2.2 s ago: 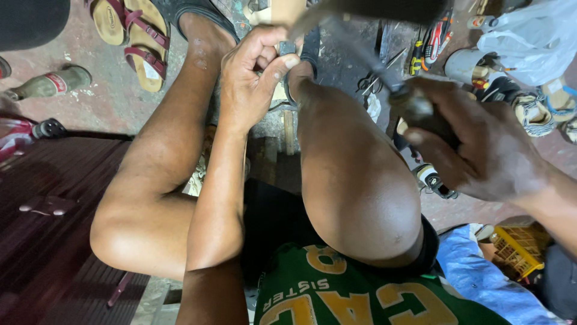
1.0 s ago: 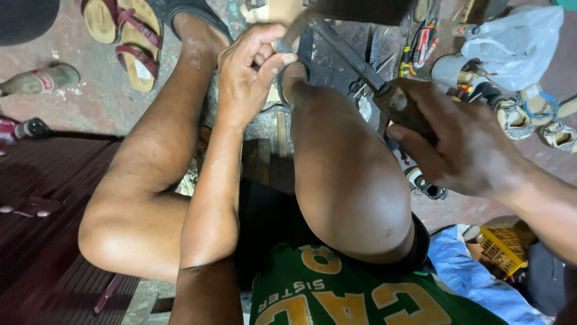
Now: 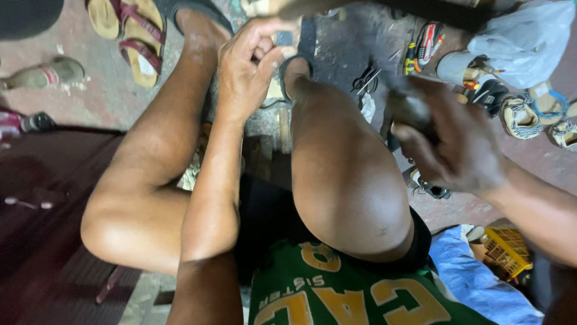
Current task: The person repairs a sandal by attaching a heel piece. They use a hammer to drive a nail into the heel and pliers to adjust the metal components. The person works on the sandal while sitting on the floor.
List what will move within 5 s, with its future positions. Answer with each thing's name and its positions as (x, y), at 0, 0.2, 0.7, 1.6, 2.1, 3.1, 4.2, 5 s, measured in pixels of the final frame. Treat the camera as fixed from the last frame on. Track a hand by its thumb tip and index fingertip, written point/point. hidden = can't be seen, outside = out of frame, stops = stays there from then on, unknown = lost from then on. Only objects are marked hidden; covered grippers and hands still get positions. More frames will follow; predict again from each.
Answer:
hammer with wooden handle: (389, 72) (366, 80) (378, 78) (369, 77) (522, 89) hidden hidden hidden
beige heeled sandal: (275, 8) (281, 9) (281, 12) (280, 11) (284, 19) (280, 7) outside outside
left hand: (290, 49)/(284, 26) (292, 48)/(282, 28) (289, 50)/(283, 27) (290, 45)/(284, 23) (270, 34)/(281, 31) outside/(289, 7) (184, 59)/(189, 55) (210, 35)/(195, 22)
right hand: (397, 124)/(405, 81) (386, 131)/(393, 86) (390, 125)/(403, 82) (388, 124)/(392, 89) (486, 133)/(473, 104) (409, 201)/(417, 183) (409, 152)/(412, 141) (307, 82)/(310, 77)

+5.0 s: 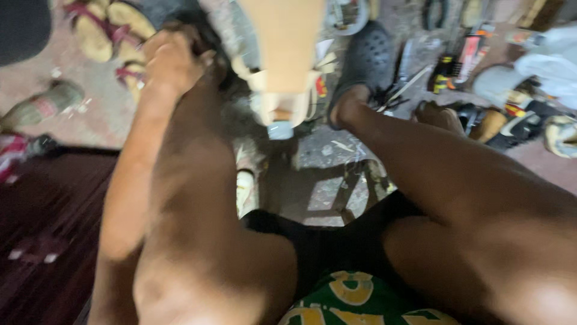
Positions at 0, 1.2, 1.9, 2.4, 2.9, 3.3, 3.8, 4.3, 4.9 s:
left hand: (212, 57)/(195, 42) (212, 54)/(194, 41) (213, 56)/(197, 45) (214, 57)/(199, 44) (212, 55)/(201, 48) (211, 56)/(199, 46) (211, 57)/(199, 48) (189, 47)/(182, 47) outside

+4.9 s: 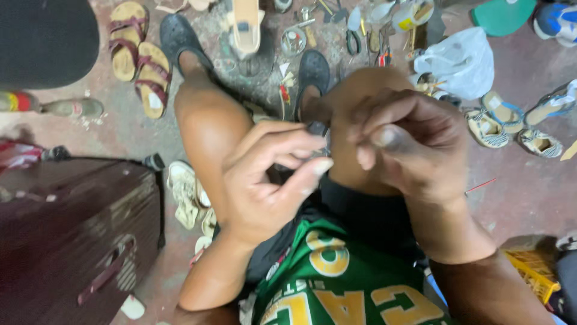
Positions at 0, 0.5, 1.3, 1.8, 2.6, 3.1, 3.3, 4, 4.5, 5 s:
small nail: hidden (327, 195) (257, 67) (229, 17) (242, 19) (243, 22) (243, 23) (244, 21) (248, 21) (249, 34)
left hand: (319, 158)/(310, 139) (320, 200)/(316, 190) (193, 114)/(186, 116) (225, 19)/(225, 17) (237, 17)/(238, 13) (238, 21)/(237, 19) (237, 22)/(236, 19) (241, 23)/(238, 14) (246, 23)/(242, 10) (244, 34)/(241, 27)
right hand: (385, 129)/(377, 132) (343, 197)/(339, 196) (406, 134)/(403, 128) (386, 76)/(387, 79) (281, 77)/(289, 77) (280, 79)/(289, 78) (280, 80)/(289, 78) (280, 82)/(291, 78) (280, 84)/(292, 79) (381, 119)/(399, 104)

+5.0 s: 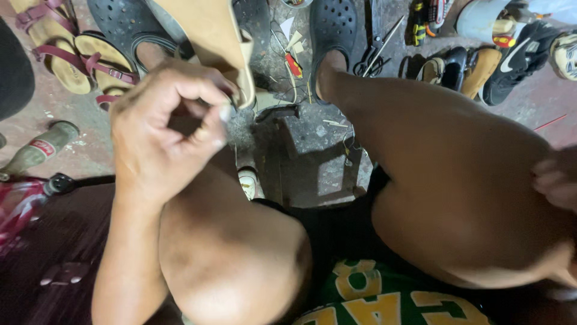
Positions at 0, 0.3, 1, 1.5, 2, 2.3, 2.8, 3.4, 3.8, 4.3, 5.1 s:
hammer with wooden handle: hidden hidden hidden hidden outside outside outside outside outside outside (386, 307)
beige heeled sandal: (215, 41) (200, 31) (161, 4) (209, 11) (220, 6) (226, 7) (233, 22) (230, 17) (238, 30) (236, 33) (232, 34)
left hand: (223, 99)/(214, 98) (223, 104)/(214, 98) (198, 95)/(192, 93) (223, 91)/(223, 84) (232, 88)/(226, 83) (236, 86)/(227, 83) (237, 91)/(231, 89) (234, 88)/(229, 86) (232, 90)/(229, 87) (241, 100)/(235, 78) (247, 102)/(233, 83)
right hand: (466, 190)/(497, 149) (489, 120)/(492, 113) (396, 112)/(403, 93) (437, 118)/(443, 107) outside (373, 215)/(389, 152) (376, 185)/(403, 135) (372, 173)/(390, 134) (372, 176)/(396, 139) (374, 177)/(389, 138) (378, 183)/(402, 144)

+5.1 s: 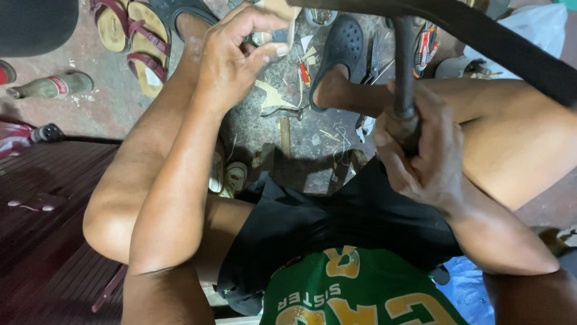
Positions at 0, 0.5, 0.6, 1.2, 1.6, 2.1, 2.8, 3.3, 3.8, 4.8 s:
hammer with wooden handle: (404, 81) (405, 77) (356, 79) (365, 85) (557, 107) (435, 138) (388, 150) (410, 148) stops
beige heeled sandal: (279, 11) (281, 11) (280, 6) (280, 21) (278, 26) (290, 2) outside outside outside hidden
left hand: (287, 47)/(282, 27) (286, 47)/(282, 25) (287, 48)/(280, 25) (288, 46)/(278, 28) (277, 44)/(276, 19) (266, 30)/(271, 19) (237, 17)/(238, 17) (265, 48)/(254, 15) (259, 40)/outside unknown
right hand: (379, 123)/(403, 78) (374, 122)/(397, 72) (367, 130)/(382, 82) (364, 128)/(378, 78) (472, 143)/(508, 94) (484, 159)/(488, 145) (347, 149)/(345, 140) (362, 121)/(363, 112) (387, 84)/(389, 82) (415, 175)/(428, 171)

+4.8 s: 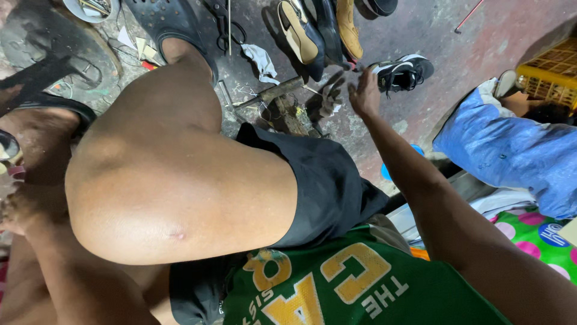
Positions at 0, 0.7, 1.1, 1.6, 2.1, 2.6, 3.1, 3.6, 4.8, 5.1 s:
red and gray pliers: hidden hidden hidden (424, 49) outside (119, 314) (117, 291) outside (6, 171) (5, 171)
right hand: (347, 79)/(359, 65) (335, 74)/(358, 66) (362, 97)/(361, 91) (431, 66)/(447, 69) outside outside/(138, 322) (136, 298)/(139, 284) outside (5, 170)/(21, 179) (6, 172)/(22, 180)

